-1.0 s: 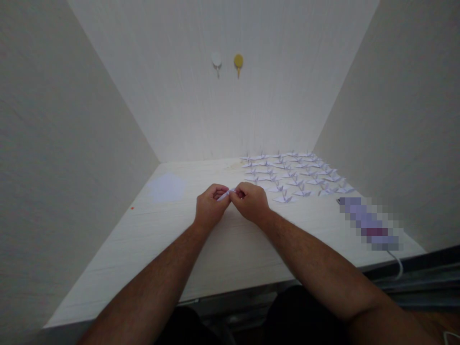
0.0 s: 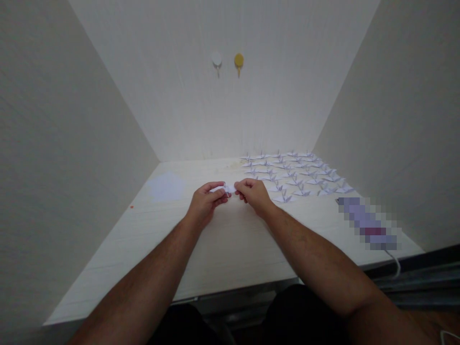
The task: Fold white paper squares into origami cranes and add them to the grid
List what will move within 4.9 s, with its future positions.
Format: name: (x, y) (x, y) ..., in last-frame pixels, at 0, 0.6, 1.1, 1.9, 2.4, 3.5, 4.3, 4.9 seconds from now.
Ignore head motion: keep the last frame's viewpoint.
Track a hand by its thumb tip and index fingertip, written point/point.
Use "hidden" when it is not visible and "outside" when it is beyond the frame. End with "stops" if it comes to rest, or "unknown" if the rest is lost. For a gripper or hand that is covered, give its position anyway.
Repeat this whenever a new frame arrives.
white origami crane: (229, 189) (226, 187) (224, 187) (227, 184) (253, 179) (261, 200) stops
left hand: (226, 190)/(222, 185) (215, 184)/(217, 186) (213, 183)/(216, 187) (218, 187)/(221, 186) (212, 181)/(218, 185) (216, 185)/(219, 187) (218, 191)/(215, 179) (210, 193)/(209, 182)
right hand: (235, 183)/(237, 189) (234, 183)/(239, 191) (235, 184)/(238, 190) (231, 189)/(236, 189) (262, 179)/(264, 184) (267, 198)/(268, 202) (234, 201)/(242, 210) (219, 222)/(217, 217)

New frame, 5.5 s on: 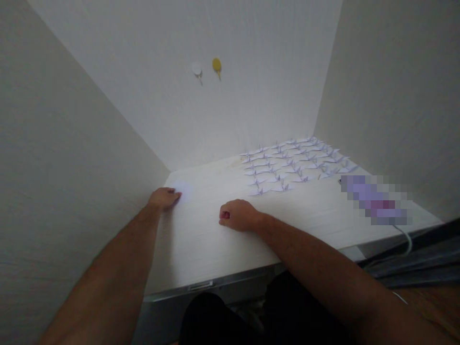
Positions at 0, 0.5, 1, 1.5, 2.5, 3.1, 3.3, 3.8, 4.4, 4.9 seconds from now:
white paper square: (180, 193) (176, 185) (194, 188) (218, 193) (223, 202) (225, 200) (225, 200) (224, 200) (215, 197) (213, 201)
left hand: (180, 194)/(175, 193) (169, 190)/(167, 194) unknown
right hand: (222, 221)/(223, 220) (221, 220)/(222, 219) (211, 215)/(217, 209) (223, 182)/(225, 190) (233, 194)/(240, 198) (284, 174)/(289, 182) (314, 172)/(319, 180) (324, 160)/(329, 172) (224, 186)/(227, 188) (216, 198)/(221, 191)

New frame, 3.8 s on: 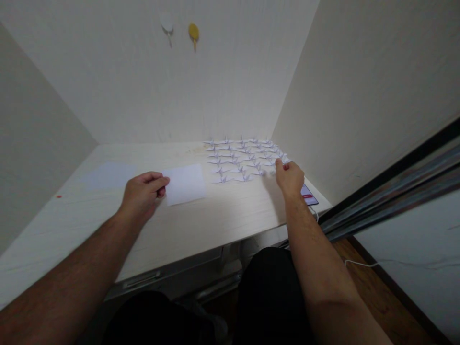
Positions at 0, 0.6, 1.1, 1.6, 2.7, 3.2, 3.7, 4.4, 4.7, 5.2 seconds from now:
white paper square: (185, 184) (177, 178) (174, 182) (183, 183) (186, 185) (185, 189) (186, 192) (184, 197) (186, 200) (184, 197)
left hand: (173, 181)/(165, 179) (164, 178)/(156, 180) (167, 177)/(162, 178) (174, 183)/(171, 183) (177, 183)/(174, 186) (177, 184)/(172, 186) (177, 184)/(173, 187) (176, 186)/(171, 190) (178, 189)/(172, 191) (175, 185)/(170, 189)
right hand: (279, 159)/(281, 170) (191, 167)/(193, 170) (179, 178)/(184, 173) (177, 186)/(184, 180) (178, 191)/(184, 184) (175, 189)/(182, 185) (180, 184)/(184, 185) (180, 180)/(187, 189) (186, 179)/(190, 188) (184, 184)/(190, 194)

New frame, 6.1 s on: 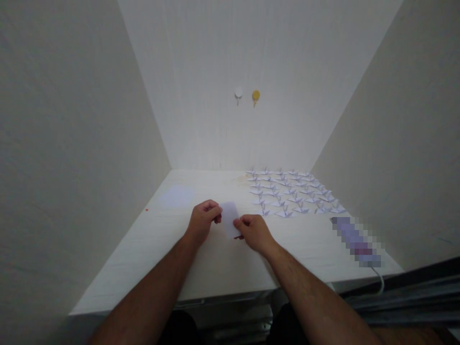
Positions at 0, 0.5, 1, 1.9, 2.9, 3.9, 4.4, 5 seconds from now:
white paper square: (230, 219) (229, 219) (231, 218) (229, 219) (233, 188) (233, 191) (238, 197) (242, 196)
left hand: (222, 209)/(219, 213) (221, 210)/(218, 213) (225, 209)/(222, 214) (229, 208)/(225, 214) (235, 175)/(230, 181) (233, 176)/(231, 178) (240, 183)/(238, 184) (242, 188)/(241, 189)
right hand: (234, 220)/(235, 231) (236, 228)/(238, 239) (237, 219)/(241, 232) (234, 214)/(238, 224) (237, 180)/(244, 193) (246, 190)/(240, 178) (246, 200)/(243, 197) (248, 196)/(251, 197)

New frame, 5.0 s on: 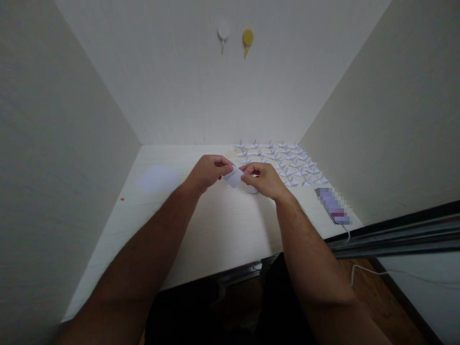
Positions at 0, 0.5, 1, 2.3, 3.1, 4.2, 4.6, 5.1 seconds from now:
white paper square: (235, 177) (237, 178) (237, 179) (234, 177) (238, 168) (238, 166) (238, 165) (232, 174)
left hand: (234, 169)/(233, 170) (236, 172)/(237, 171) (237, 173)/(238, 172) (234, 166)/(234, 168) (234, 160)/(233, 163) (233, 156)/(232, 159) (232, 157)/(231, 159) (233, 163)/(232, 166)
right hand: (242, 177)/(245, 178) (244, 175)/(245, 178) (244, 175)/(246, 179) (240, 172)/(245, 178) (241, 165)/(245, 166) (242, 162)/(244, 172) (242, 165)/(243, 177) (237, 174)/(242, 184)

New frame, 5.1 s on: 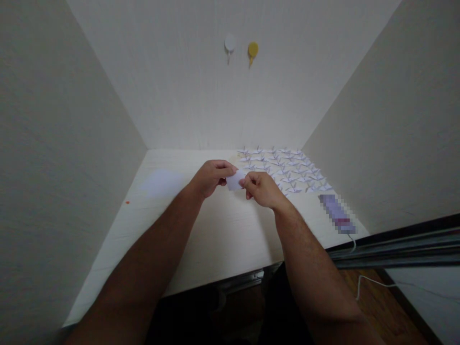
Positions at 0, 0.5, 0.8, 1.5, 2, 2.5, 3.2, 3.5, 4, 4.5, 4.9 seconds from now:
right hand: (240, 180)/(245, 190) (244, 175)/(249, 184) (243, 175)/(248, 185) (233, 185)/(239, 168) (249, 174)/(246, 180) (247, 177)/(246, 179) (246, 179)/(243, 182) (246, 177)/(240, 172) (248, 181)/(238, 177) stops

